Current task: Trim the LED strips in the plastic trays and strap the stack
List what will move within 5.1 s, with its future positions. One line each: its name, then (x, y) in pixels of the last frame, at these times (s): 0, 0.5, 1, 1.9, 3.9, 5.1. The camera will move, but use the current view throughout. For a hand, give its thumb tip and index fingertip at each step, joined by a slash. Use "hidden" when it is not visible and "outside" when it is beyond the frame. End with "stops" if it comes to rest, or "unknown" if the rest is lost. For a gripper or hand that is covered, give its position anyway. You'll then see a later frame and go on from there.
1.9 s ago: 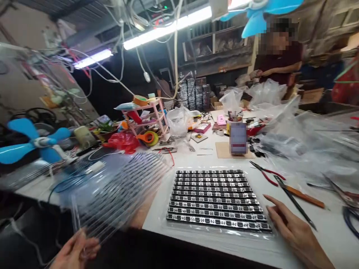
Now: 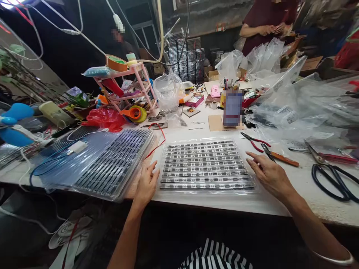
clear tray of black LED strips: (206, 166) (198, 168) (210, 196) (206, 163) (207, 170) (206, 172)
clear ribbed plastic tray cover: (206, 164) (197, 169) (210, 195) (205, 163) hidden hidden
clear ribbed plastic tray cover: hidden hidden hidden (206, 160) (106, 159) (106, 163)
left hand: (158, 170)/(157, 161) (171, 168)/(168, 158) (151, 204)/(162, 187) unknown
right hand: (246, 159)/(242, 152) (225, 166)/(224, 154) (265, 195)/(249, 180) (245, 141)/(248, 149) (252, 175)/(249, 164) (251, 172)/(245, 164)

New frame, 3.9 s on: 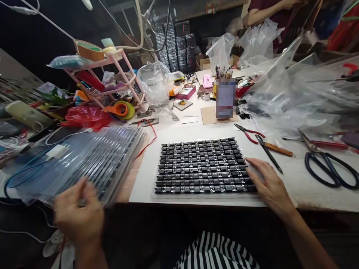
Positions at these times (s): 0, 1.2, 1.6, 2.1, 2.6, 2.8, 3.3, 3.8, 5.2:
clear tray of black LED strips: (202, 167) (200, 170) (202, 170) (201, 169) (205, 173) (206, 173) (203, 172) (201, 170) (200, 165)
left hand: (108, 183)/(102, 171) (161, 177)/(156, 163) (166, 183)/(161, 164) (157, 179)/(154, 164) (154, 180)/(152, 167) (155, 180)/(154, 167) (167, 201)/(152, 172) (168, 196)/(153, 172) (189, 191)/(179, 168)
right hand: (248, 170)/(244, 158) (246, 166)/(240, 157) (248, 166)/(243, 155) (249, 166)/(246, 157) (249, 165)/(249, 158) (250, 165)/(250, 158) (256, 165)/(253, 162) (250, 166)/(251, 159) (258, 166)/(251, 159)

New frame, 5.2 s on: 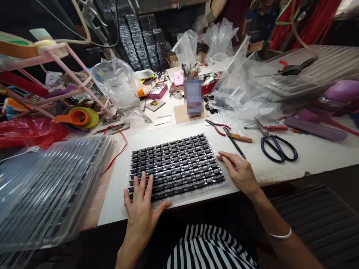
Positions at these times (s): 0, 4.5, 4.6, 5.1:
orange utility knife: (241, 137) (207, 127) (205, 130) (204, 138)
left hand: (165, 197)/(152, 175) (195, 176)/(193, 164) (195, 177)/(192, 164) (197, 176)/(190, 162)
right hand: (225, 158)/(219, 152) (205, 124)/(200, 119) (204, 125)/(200, 117) (196, 134)/(195, 127)

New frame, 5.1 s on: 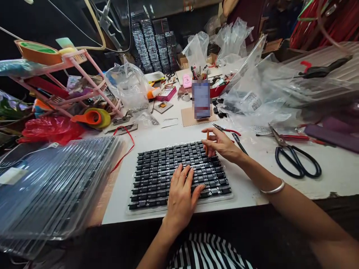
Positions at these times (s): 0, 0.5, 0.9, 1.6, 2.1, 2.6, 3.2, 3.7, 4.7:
orange utility knife: (210, 146) (206, 149) (212, 139) (225, 130) (224, 132) (224, 146) (218, 153) (221, 142) (254, 154)
left hand: (201, 185)/(194, 170) (194, 184)/(193, 173) (195, 185)/(195, 175) (193, 198)/(193, 181) (161, 207)/(155, 190) (162, 207)/(151, 186) (152, 207)/(139, 186) (151, 208)/(134, 186) (145, 213)/(129, 193)
right hand: (202, 141)/(202, 134) (201, 142)/(201, 138) (207, 134)/(211, 131) (222, 123)/(221, 117) (217, 129)/(215, 121) (217, 144)/(214, 142) (215, 152)/(212, 152) (214, 140)/(208, 132) (234, 156)/(244, 145)

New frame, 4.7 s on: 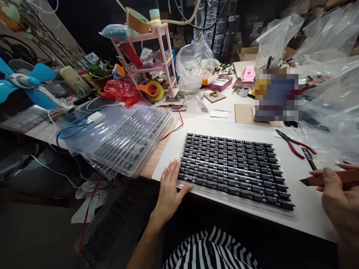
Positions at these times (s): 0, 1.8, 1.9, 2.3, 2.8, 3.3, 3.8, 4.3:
clear tray of black LED strips: (230, 167) (230, 167) (230, 167) (230, 167) (231, 170) (227, 167) (256, 213) outside
clear ribbed plastic tray cover: (121, 136) hidden hidden (226, 162) (229, 167) (224, 165) (236, 198) outside
orange utility knife: (328, 179) (320, 164) (330, 171) (330, 166) stops
right hand: (320, 170)/(339, 163) (351, 176)/(351, 163) (346, 174)/(327, 155) (299, 187)/(291, 171) (285, 171)/(281, 161) (280, 173)/(270, 161) outside outside

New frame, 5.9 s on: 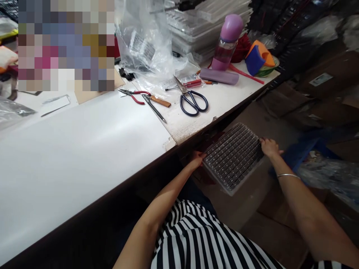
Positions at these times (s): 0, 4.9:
left hand: (207, 154)/(206, 155) (17, 220)/(1, 205)
right hand: (258, 139)/(261, 138) (120, 145)/(119, 134)

